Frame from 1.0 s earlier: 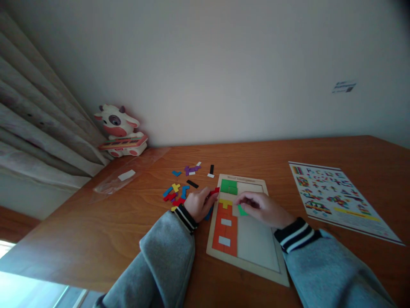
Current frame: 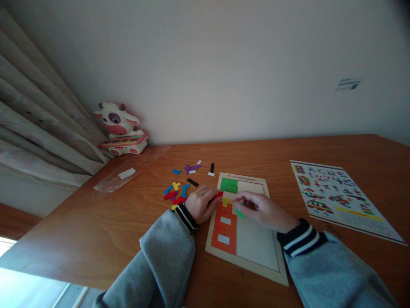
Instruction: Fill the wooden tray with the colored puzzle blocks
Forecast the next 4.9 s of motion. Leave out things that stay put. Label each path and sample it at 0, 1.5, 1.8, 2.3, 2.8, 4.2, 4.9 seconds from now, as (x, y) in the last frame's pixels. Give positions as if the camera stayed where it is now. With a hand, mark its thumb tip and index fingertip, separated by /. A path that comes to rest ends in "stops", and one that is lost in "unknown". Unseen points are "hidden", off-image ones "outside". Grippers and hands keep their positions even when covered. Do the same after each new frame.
green puzzle block: (239, 212) (224, 190) stops
red zigzag block: (218, 195) (222, 195) (222, 197) hidden hidden (206, 187) (206, 187)
left hand: (219, 199)/(222, 198) (220, 200)/(222, 200) (221, 202)/(225, 197) (221, 201)/(222, 200) (207, 188)/(209, 181) (175, 187)/(176, 180) (181, 185)/(178, 181)
right hand: (239, 208)/(233, 207) (230, 197)/(222, 195) (230, 199)/(223, 196) (232, 200)/(224, 191) (237, 193)/(232, 184) (242, 192)/(236, 186) (242, 192)/(236, 186)

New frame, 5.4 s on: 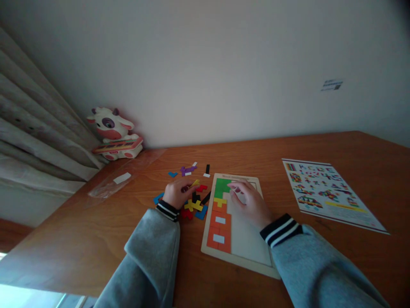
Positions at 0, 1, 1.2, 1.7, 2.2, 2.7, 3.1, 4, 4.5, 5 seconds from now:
yellow T-shaped block: (195, 182) (228, 206) stops
yellow puzzle block: (197, 205) (197, 205) (197, 205) (197, 205) (197, 205) (198, 206) (206, 204) (226, 200) (226, 197) (230, 201)
left hand: (197, 187)/(194, 186) (220, 211)/(225, 207) (219, 211)/(224, 207) (219, 211)/(223, 208) (195, 189)/(194, 185) (203, 208)/(205, 200) (201, 196)/(205, 192) (217, 214)/(226, 214) (217, 211)/(226, 209) (223, 222)/(229, 214)
right hand: (233, 192)/(228, 187) (229, 201)/(226, 200) (229, 202)/(227, 199) (227, 203)/(230, 201) (226, 221)/(227, 198) (229, 196)/(230, 193) (233, 191)/(232, 191) (225, 204)/(219, 199) (229, 199)/(225, 196) (234, 196)/(232, 197)

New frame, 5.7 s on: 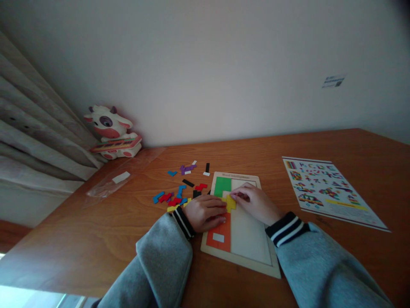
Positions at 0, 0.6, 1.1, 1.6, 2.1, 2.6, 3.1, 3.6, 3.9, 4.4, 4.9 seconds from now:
yellow puzzle block: (189, 200) (189, 200) (189, 200) (189, 200) (189, 200) (189, 200) (189, 200) (192, 202) (195, 198) (226, 202) (239, 210)
left hand: (224, 220)/(228, 213) (216, 204)/(219, 198) (218, 210)/(222, 204) (219, 211)/(223, 207) (215, 204)/(220, 201) (202, 192)/(200, 188) (193, 206)/(192, 194) (191, 210)/(187, 198) (196, 200)/(193, 197) (225, 220)/(224, 200) (226, 226)/(232, 215)
right hand: (233, 195)/(230, 195) (237, 189)/(233, 190) (233, 195)/(231, 196) (232, 198)/(230, 196) (234, 192)/(232, 193) (238, 188)/(235, 190) (238, 187)/(235, 189) (237, 187)/(235, 189) (238, 186)/(236, 188) (225, 207)/(225, 203) (234, 209)/(239, 205)

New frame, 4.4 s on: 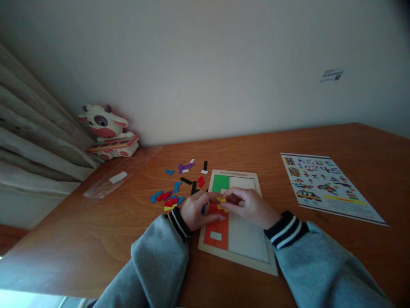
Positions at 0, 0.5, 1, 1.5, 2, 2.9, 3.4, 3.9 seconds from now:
yellow puzzle block: (222, 200) (237, 208) stops
yellow puzzle block: (169, 208) (169, 208) (169, 208) (169, 208) (169, 208) (170, 205) (170, 203) (200, 195)
left hand: (223, 219)/(222, 198) (225, 224)/(230, 213) (225, 223)/(230, 214) (224, 223)/(229, 214) (214, 213)/(218, 206) (172, 210)/(172, 201) (174, 202)/(172, 197) (200, 200)/(203, 198)
right hand: (223, 205)/(223, 201) (233, 207)/(238, 203) (234, 207)/(237, 206) (237, 191)/(235, 192) (236, 190)/(232, 191) (238, 185)/(237, 187) (240, 184)/(238, 185) (243, 183)/(240, 182)

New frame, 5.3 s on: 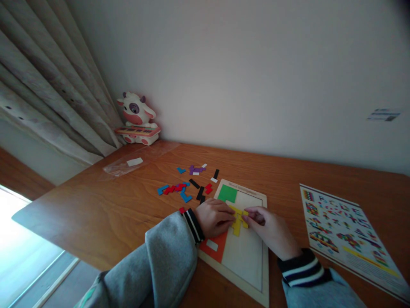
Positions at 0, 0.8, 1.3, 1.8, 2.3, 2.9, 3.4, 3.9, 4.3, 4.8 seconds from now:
blue L-shaped block: (186, 198) (186, 198) (186, 198) (186, 198) (186, 198) hidden hidden hidden (224, 201) (233, 205)
left hand: (234, 224)/(237, 221) (236, 229)/(235, 222) (235, 227)/(234, 219) (234, 226)/(233, 220) (235, 223)/(233, 220) (214, 196)/(211, 198) (195, 192)/(181, 197) (190, 193)/(186, 198) (217, 199)/(217, 195) (225, 209)/(234, 200)
right hand: (245, 216)/(244, 213) (237, 233)/(239, 209) (236, 232)/(238, 210) (238, 232)/(238, 211) (237, 232)/(239, 209) (237, 226)/(239, 211) (243, 214)/(242, 208) (249, 208)/(247, 204) (247, 208)/(245, 204) (241, 207)/(237, 204)

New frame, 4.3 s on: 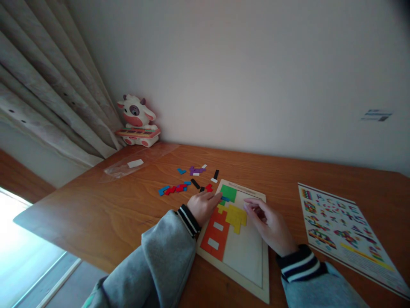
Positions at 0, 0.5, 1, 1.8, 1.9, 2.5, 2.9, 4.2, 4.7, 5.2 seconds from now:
blue L-shaped block: (224, 200) (233, 204) (231, 202) (232, 203) (232, 204) (229, 204) stops
red puzzle block: (181, 187) (181, 187) (181, 187) (181, 187) (181, 187) hidden hidden (209, 192) (226, 211) (232, 204)
left hand: (217, 199)/(217, 195) (226, 208)/(234, 200) (229, 213)/(232, 210) (229, 214)/(232, 210) (229, 215)/(232, 210) (196, 189)/(196, 182) (187, 187)/(188, 188) (212, 193)/(212, 191) (229, 214)/(227, 210) (194, 185)/(195, 180)
right hand: (247, 207)/(245, 203) (241, 206)/(237, 203) (236, 202)/(233, 202) (247, 201)/(244, 198) (245, 202)/(243, 199) (247, 205)/(244, 202) (248, 205)/(245, 203) (256, 199)/(253, 198) (237, 214)/(235, 207) (240, 210)/(235, 207)

